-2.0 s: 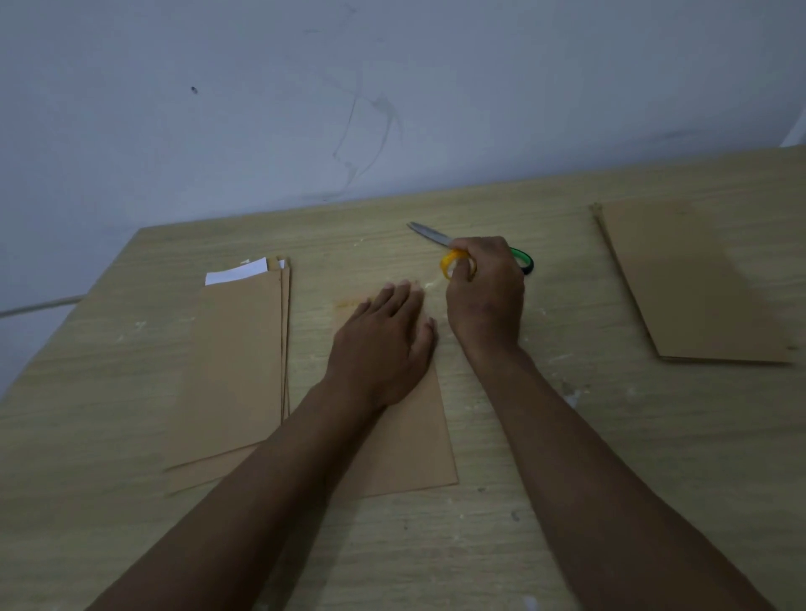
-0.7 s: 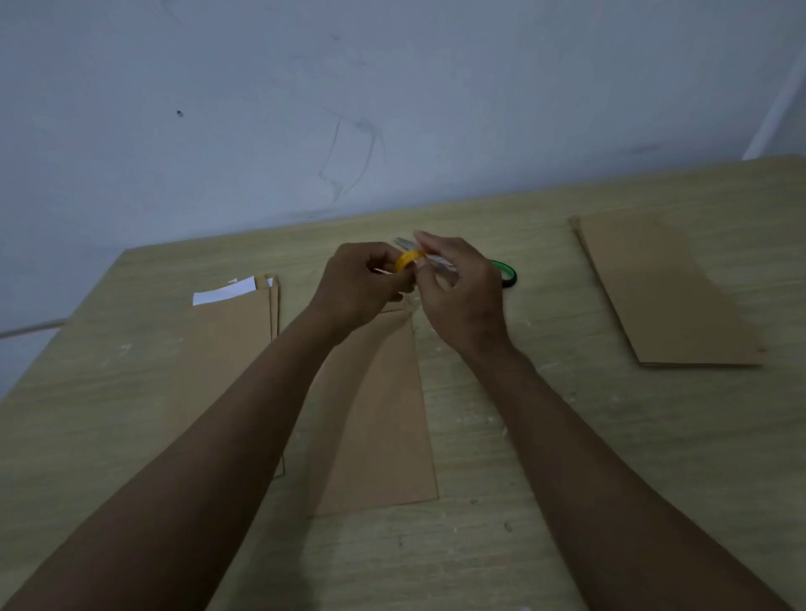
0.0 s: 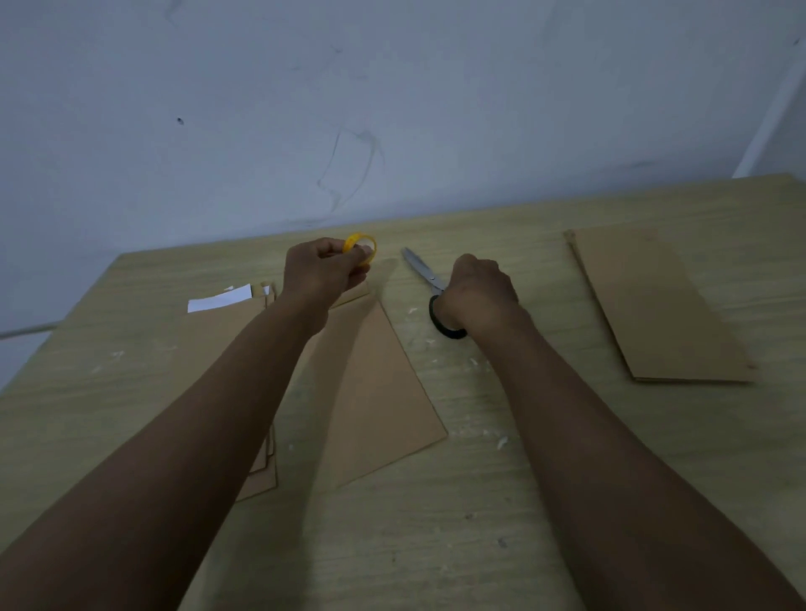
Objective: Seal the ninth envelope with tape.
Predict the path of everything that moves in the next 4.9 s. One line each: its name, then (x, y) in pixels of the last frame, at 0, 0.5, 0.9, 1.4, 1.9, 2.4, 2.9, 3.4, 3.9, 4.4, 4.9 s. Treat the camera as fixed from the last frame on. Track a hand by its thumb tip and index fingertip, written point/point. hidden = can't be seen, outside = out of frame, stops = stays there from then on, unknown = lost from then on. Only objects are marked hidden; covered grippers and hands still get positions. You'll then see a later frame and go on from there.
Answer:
yellow tape roll: (360, 247) (342, 248) (343, 245) (344, 245) (342, 249) (345, 249) (347, 257) (358, 259) (365, 266) (348, 255) (343, 254)
green and black scissors: (438, 289) (418, 285) (413, 309) (388, 319) (384, 314) (384, 314) (420, 288) (412, 295) (429, 312) stops
left hand: (368, 248)/(361, 256) (347, 245)/(338, 253) (347, 244)/(340, 249) (348, 243)/(338, 247) (343, 242)/(338, 253) (347, 245)/(344, 256) (351, 255)/(349, 264) (360, 253)/(360, 265) (364, 269)/(365, 279) (331, 274)/(337, 270) (325, 270)/(320, 271)
right hand: (431, 291)/(457, 299) (401, 297)/(423, 285) (400, 331)/(418, 319) (377, 341)/(399, 317) (379, 327)/(394, 313) (381, 323)/(390, 311) (417, 303)/(437, 286) (426, 302)/(430, 281) (365, 272)/(361, 256) (357, 250)/(348, 235) (347, 246)/(341, 239)

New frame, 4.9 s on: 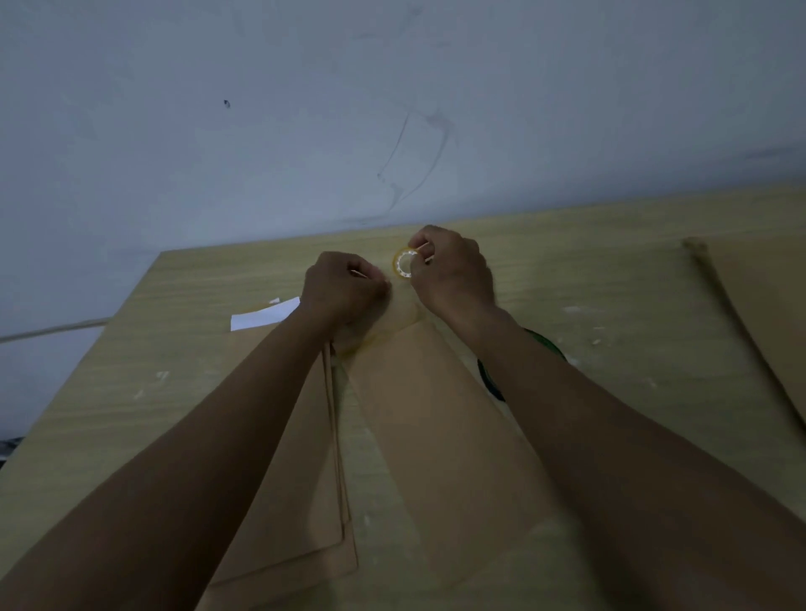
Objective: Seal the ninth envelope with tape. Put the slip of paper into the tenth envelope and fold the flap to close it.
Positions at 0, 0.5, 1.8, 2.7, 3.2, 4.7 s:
brown envelope: (438, 435) (438, 435) (600, 338) (776, 363) outside outside
brown envelope: (296, 472) (296, 472) (296, 472) (296, 472) (296, 472) (323, 430)
white paper slip: (264, 315) (264, 315) (264, 315) (264, 315) (264, 315) (292, 246)
left hand: (388, 282)/(383, 285) (376, 275)/(362, 279) (550, 270)/(504, 269) (761, 295)/(726, 292) (547, 276)/(520, 252) (234, 279)/(259, 304)
right hand: (417, 256)/(409, 247) (420, 251)/(412, 240) (634, 265)/(628, 233) outside (606, 269)/(611, 236) (361, 336)/(357, 287)

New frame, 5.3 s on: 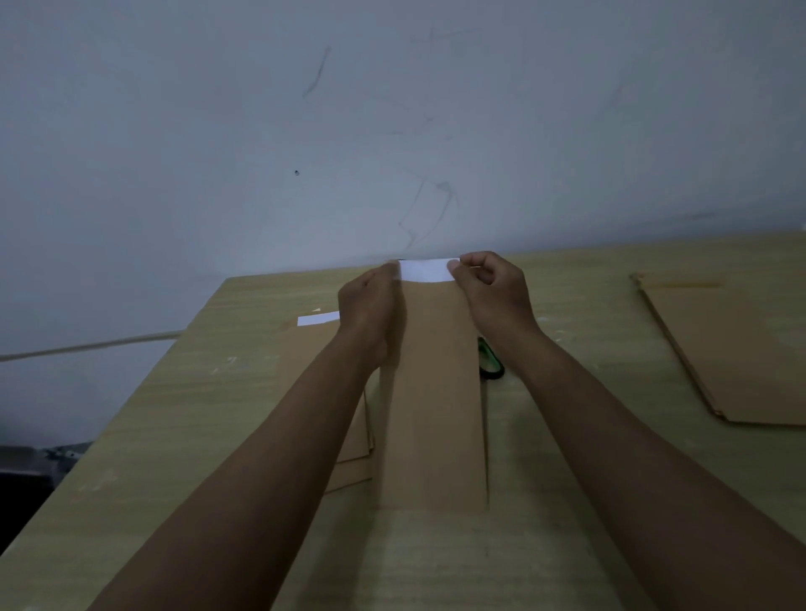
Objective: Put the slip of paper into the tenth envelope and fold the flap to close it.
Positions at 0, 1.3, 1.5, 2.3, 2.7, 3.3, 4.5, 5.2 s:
brown envelope: (431, 384) (429, 354) (432, 352) (415, 346) (409, 347) (414, 344) (415, 336) (411, 337)
white paper slip: (427, 270) (414, 244) (420, 243) (411, 236) (411, 232) (416, 233) (426, 240) (415, 235)
left hand: (399, 268)/(403, 280) (392, 232)/(395, 236) (392, 234)/(398, 235) (387, 219)/(390, 224) (385, 214)/(394, 221) (389, 215)/(396, 220) (407, 207)/(416, 210) (392, 203)/(402, 203)
right hand: (452, 260)/(455, 265) (442, 238)/(449, 233) (447, 242)/(443, 224) (428, 232)/(431, 227) (412, 250)/(419, 239) (412, 248)/(419, 242) (412, 265)/(431, 269) (418, 245)/(459, 269)

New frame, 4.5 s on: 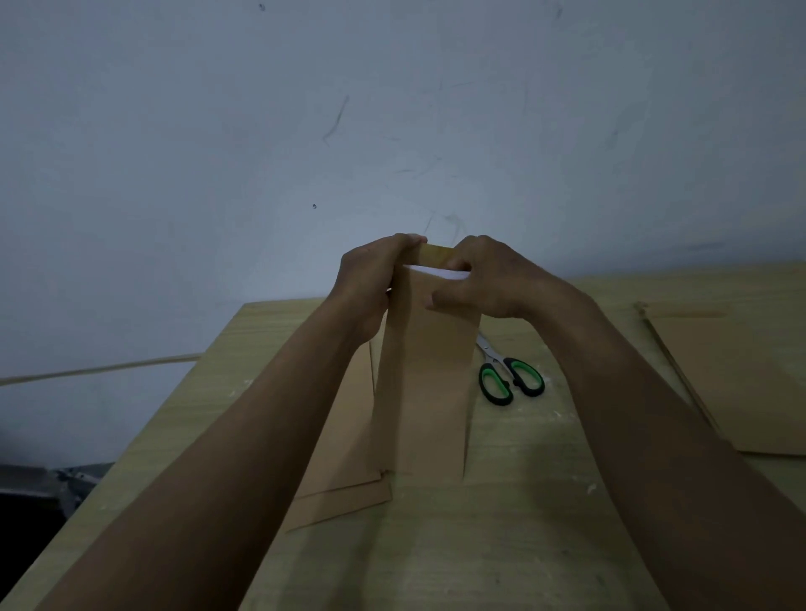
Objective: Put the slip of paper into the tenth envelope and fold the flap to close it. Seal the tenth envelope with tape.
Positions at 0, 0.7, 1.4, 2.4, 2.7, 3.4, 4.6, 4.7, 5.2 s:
yellow tape roll: hidden hidden hidden hidden hidden (429, 321) (424, 317) (426, 316) (421, 296)
brown envelope: (426, 363) (422, 363) (422, 360) (451, 379) (446, 390) (462, 462) (463, 472) stops
left hand: (419, 242)/(427, 244) (405, 238)/(414, 239) (422, 275)/(422, 279) (409, 293)/(411, 284) (423, 283)/(416, 289) (411, 363)/(418, 362) (404, 317)/(406, 314) (404, 316)/(406, 312) (403, 304)/(420, 302)
right hand: (423, 296)/(441, 300) (429, 278)/(468, 300) (432, 292)/(449, 307) (458, 294)/(449, 272) (446, 274)/(460, 290) (471, 360)/(465, 357) (431, 307)/(446, 309) (428, 308)/(441, 313) (428, 290)/(428, 290)

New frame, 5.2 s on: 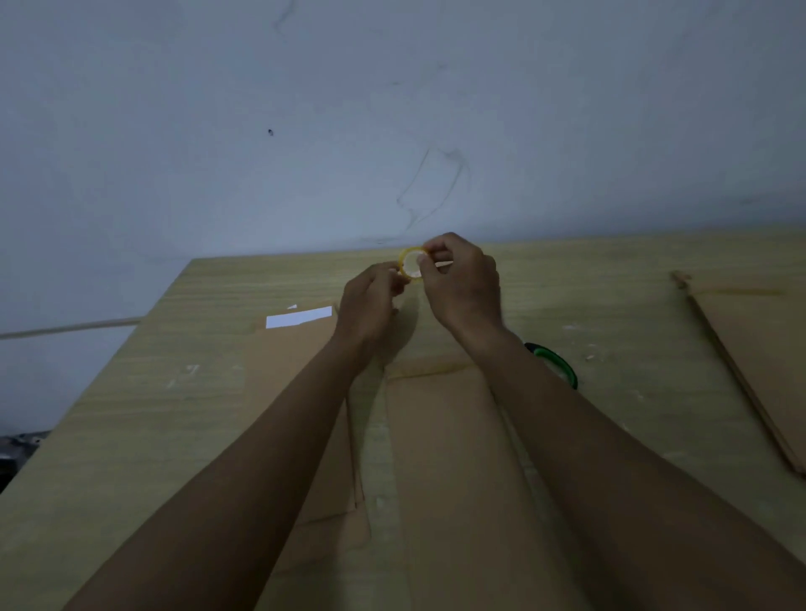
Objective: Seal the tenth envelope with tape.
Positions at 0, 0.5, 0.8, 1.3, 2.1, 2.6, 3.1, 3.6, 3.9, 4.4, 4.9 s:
yellow tape roll: (413, 263) (425, 259) (433, 294) (440, 346) (437, 361) (437, 363) (436, 366) (438, 367) (450, 367) (449, 371) (461, 366)
left hand: (390, 272)/(411, 268) (414, 306)/(425, 302) (408, 331)/(414, 326) (398, 363)/(395, 361) (390, 372)/(386, 376) (389, 377)/(387, 373) (377, 394)/(397, 373) (419, 413)/(409, 403) (421, 410)/(405, 411) (434, 412)/(416, 396) (443, 408)/(422, 391)
right hand: (423, 253)/(422, 254) (434, 247)/(434, 245) (445, 286)/(439, 268) (446, 341)/(433, 326) (443, 350)/(430, 326) (443, 353)/(427, 329) (442, 354)/(427, 330) (439, 356)/(427, 334) (456, 362)/(439, 336) (457, 365)/(436, 353) (470, 356)/(459, 341)

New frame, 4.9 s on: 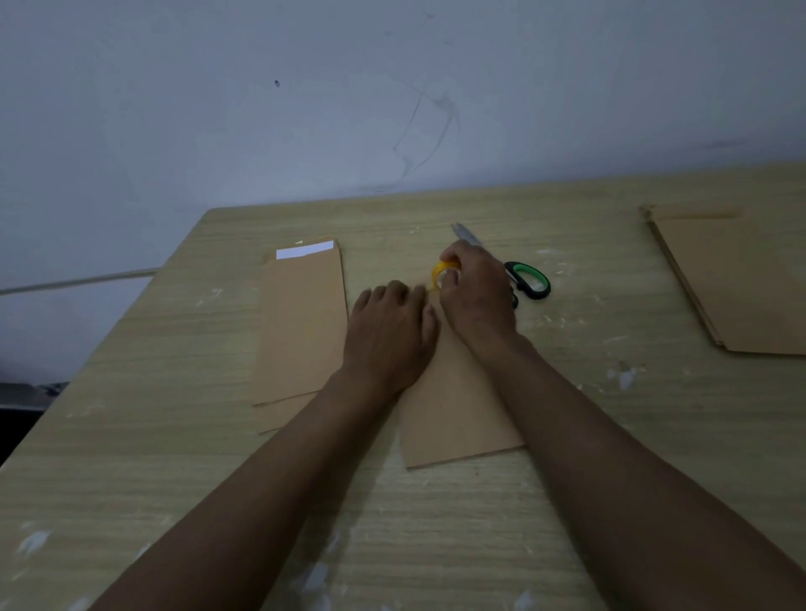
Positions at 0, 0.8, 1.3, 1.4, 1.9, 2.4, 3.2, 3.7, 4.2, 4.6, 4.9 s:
yellow tape roll: (445, 275) (459, 272) (462, 270) (473, 265) (469, 265) (480, 262) (491, 262) (486, 262) (482, 264) (483, 264) (492, 256)
left hand: (430, 307)/(413, 303) (441, 304)/(414, 308) (444, 304)/(430, 300) (445, 304)/(431, 297) (453, 302)/(440, 284) (468, 305)/(443, 293) (466, 300)/(455, 286) (459, 303)/(443, 276) (464, 300)/(449, 299) (460, 307)/(459, 280) (458, 310)/(458, 282)
right hand: (454, 270)/(445, 260) (472, 271)/(455, 253) (473, 275)/(456, 253) (483, 274)/(464, 246) (482, 263)/(464, 237) (490, 263)/(478, 242) (502, 260)/(491, 242) (494, 259)/(486, 243) (490, 260)/(480, 245) (491, 261)/(481, 244) (501, 258)/(487, 241)

